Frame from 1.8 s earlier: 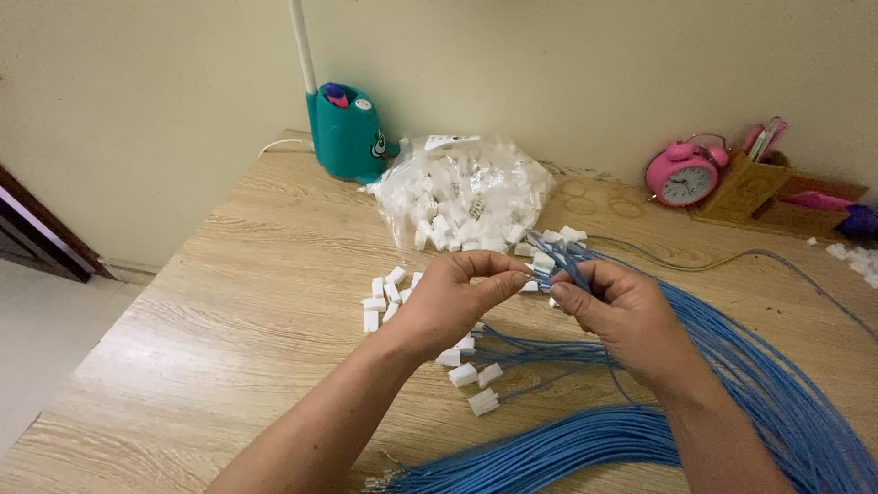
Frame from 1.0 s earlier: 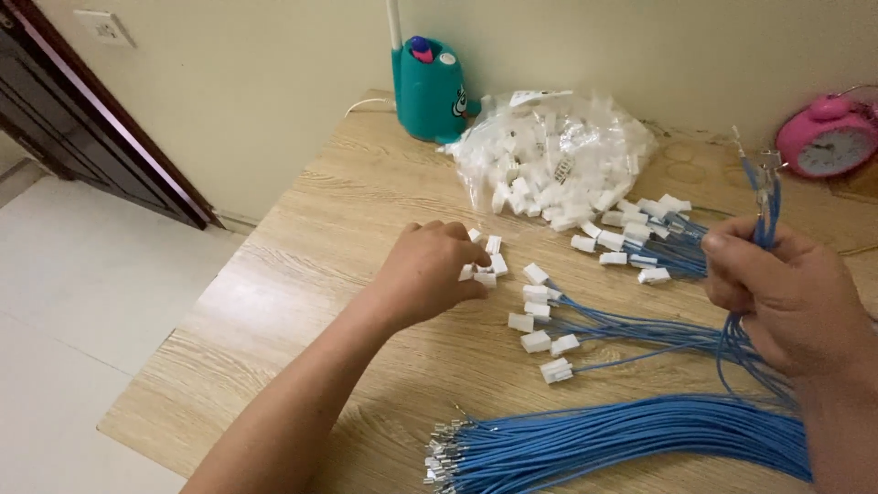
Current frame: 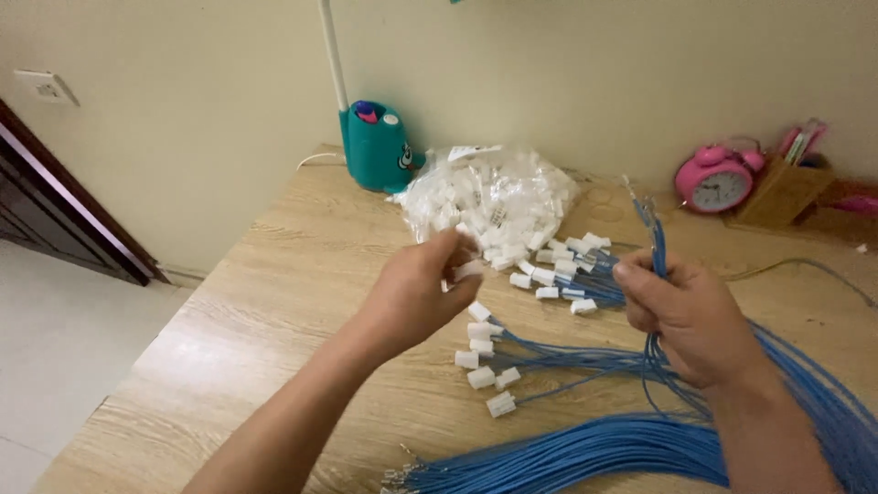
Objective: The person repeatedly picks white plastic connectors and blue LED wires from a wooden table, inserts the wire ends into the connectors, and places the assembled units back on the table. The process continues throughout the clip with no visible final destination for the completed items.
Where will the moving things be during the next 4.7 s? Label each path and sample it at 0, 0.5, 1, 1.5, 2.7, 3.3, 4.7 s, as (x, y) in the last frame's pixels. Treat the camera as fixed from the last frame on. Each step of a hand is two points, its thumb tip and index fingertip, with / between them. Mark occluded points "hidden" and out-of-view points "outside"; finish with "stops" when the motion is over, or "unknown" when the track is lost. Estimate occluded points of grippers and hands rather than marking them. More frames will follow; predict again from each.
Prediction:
handful of blue wires: (658, 274) (645, 277) (639, 287) (637, 291) (620, 290) (603, 294) (627, 286)
white plastic connector: (468, 269) (546, 262) (553, 267) (558, 270) (553, 280) hidden hidden
left hand: (474, 277)/(472, 257) (535, 256)/(546, 245) (539, 261)/(538, 256) (545, 260)/(544, 259) (543, 271)/(538, 268) (579, 282)/(577, 245) (551, 271)/(554, 257)
right hand: (625, 271)/(623, 277) (606, 280)/(609, 289) (595, 287)/(604, 302) (599, 292)/(603, 287) (584, 283)/(573, 282) (579, 295)/(560, 314) (599, 267)/(588, 277)

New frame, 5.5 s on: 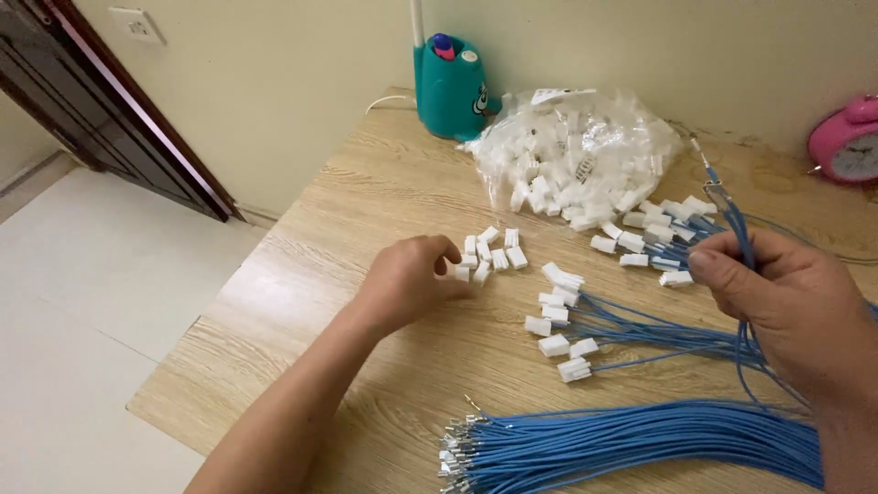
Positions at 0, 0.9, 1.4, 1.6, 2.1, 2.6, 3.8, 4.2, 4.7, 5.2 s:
handful of blue wires: (748, 263) (756, 256) (753, 260) (771, 255) (768, 271) (771, 273) (747, 274) (727, 275) (718, 259) (693, 267)
white plastic connector: (458, 273) (603, 196) (635, 210) (635, 223) (641, 236) (639, 232) (653, 254) (650, 256) (616, 239) (572, 332)
left hand: (472, 289)/(456, 266) (594, 202)/(612, 174) (624, 214)/(652, 188) (624, 223)/(658, 195) (627, 237)/(651, 220) (624, 228)/(651, 216) (643, 250)/(659, 236) (641, 251)/(652, 244) (637, 248)/(642, 226) (650, 232)/(651, 222)
right hand: (699, 260)/(698, 260) (706, 253)/(702, 263) (706, 252)/(697, 258) (720, 246)/(711, 251) (700, 263)/(704, 279) (707, 259)/(707, 277) (700, 262)/(704, 287) (683, 258)/(687, 288) (688, 247)/(672, 262) (665, 267)/(650, 285)

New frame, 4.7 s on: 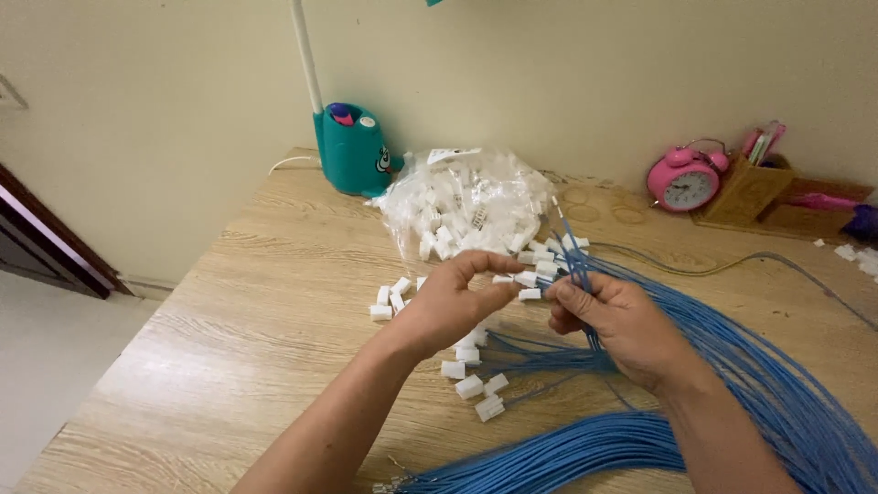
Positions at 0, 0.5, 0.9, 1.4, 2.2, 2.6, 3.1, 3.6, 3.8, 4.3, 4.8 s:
handful of blue wires: (584, 288) (566, 298) (574, 292) (610, 293) (599, 292) (602, 296) (604, 293) (610, 289) (612, 288) (605, 290) (625, 287)
white plastic connector: (502, 281) (479, 375) stops
white plastic connector: hidden hidden hidden hidden hidden (393, 326) (397, 323) (475, 261) (506, 248) (501, 265) (500, 258)
left hand: (518, 288)/(522, 267) (526, 273)/(527, 265) (524, 263)/(530, 253) (522, 267)/(527, 263) (510, 275)/(516, 273) (399, 286)/(407, 275) (402, 333)/(383, 338) (473, 273)/(478, 259) (502, 258)/(518, 226) (503, 266)/(510, 251) (489, 266)/(505, 240)
right hand: (561, 282)/(552, 295) (545, 301)/(537, 318) (562, 278)/(548, 293) (560, 287)/(566, 277) (556, 289)/(557, 294) (557, 295)/(564, 307) (562, 294)/(568, 307) (566, 292)/(574, 307) (566, 289)/(571, 306) (560, 286)/(560, 294) (575, 285)/(584, 301)

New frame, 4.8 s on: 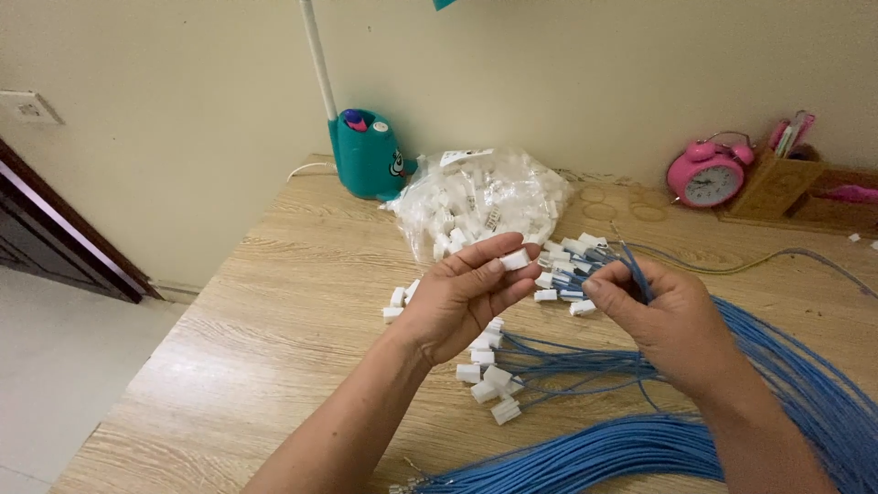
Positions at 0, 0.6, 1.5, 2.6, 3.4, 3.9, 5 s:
handful of blue wires: (643, 288) (642, 292) (633, 299) (610, 304) (605, 298) stops
white plastic connector: (514, 259) (510, 264) (520, 271) (538, 281) (544, 289) hidden hidden
left hand: (503, 267)/(519, 241) (496, 257)/(521, 251) (505, 256)/(528, 260) (519, 261)/(541, 277) (536, 279)/(542, 289) (552, 287)/(543, 246) (500, 288)/(517, 253)
right hand: (592, 286)/(601, 303) (587, 292)/(595, 313) (586, 299)/(588, 307) (570, 294)/(567, 293) (574, 291)/(568, 301) (573, 273)/(558, 296) (570, 291)/(572, 296)

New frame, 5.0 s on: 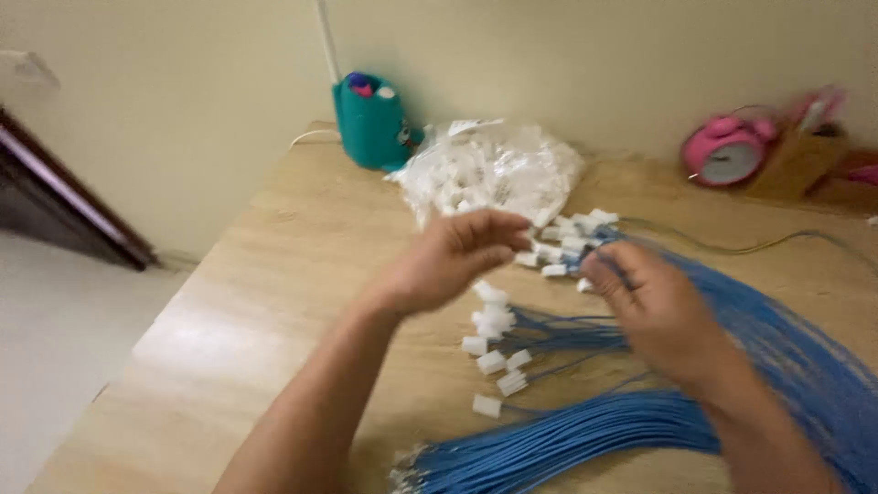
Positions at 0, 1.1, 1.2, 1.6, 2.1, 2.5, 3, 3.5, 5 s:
handful of blue wires: (613, 269) (630, 265) (628, 264) (630, 268) (629, 268) (628, 273) (629, 272) (625, 277) (650, 239)
white plastic connector: hidden (426, 275) (463, 272) (523, 234) (532, 245) (528, 240) (538, 246) (543, 249) (453, 328)
left hand: (511, 257)/(529, 221) (419, 279)/(429, 273) (455, 273)/(479, 259) (512, 237)/(529, 218) (520, 235)/(533, 220) (515, 235)/(514, 227) (526, 245)/(533, 219) (532, 252)/(549, 226) (436, 261)/(453, 244)
right hand: (583, 261)/(584, 268) (600, 253)/(599, 282) (598, 255)/(598, 281) (599, 249)/(587, 274) (594, 252)/(586, 274) (592, 260)/(585, 273) (587, 270)/(586, 274) (588, 268)/(594, 271) (648, 241)/(648, 205)

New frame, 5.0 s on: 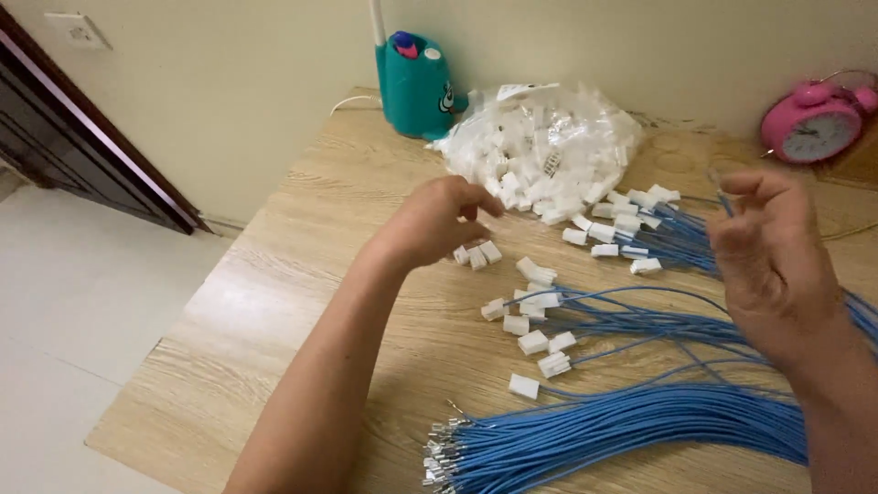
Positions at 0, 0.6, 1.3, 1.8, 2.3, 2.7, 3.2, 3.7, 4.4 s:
handful of blue wires: (731, 220) (732, 234) (699, 249) (693, 256) (698, 259) (702, 261) (681, 259) (639, 255) hidden
white plastic connector: hidden (499, 223) (590, 207) (596, 209) (601, 213) (604, 218) (610, 227) (575, 210) hidden
bundle of blue wires with white connectors: (617, 321) (617, 321) (617, 321) (617, 321) (617, 321) (617, 321) (617, 321) (617, 321) (607, 305)
left hand: (481, 235)/(499, 218) (521, 235)/(520, 217) (578, 200)/(587, 187) (584, 212)/(593, 190) (592, 214)/(607, 195) (596, 218)/(606, 197) (603, 228)/(612, 209) (570, 216)/(577, 194) (513, 180)/(522, 170)
right hand: (732, 221)/(729, 182) (697, 224)/(682, 223) (662, 249)/(648, 243) (651, 258)/(645, 251) (661, 249)/(654, 269) (668, 239)/(656, 263) (654, 246)/(644, 255) (597, 300)/(640, 197) (600, 323)/(609, 312)

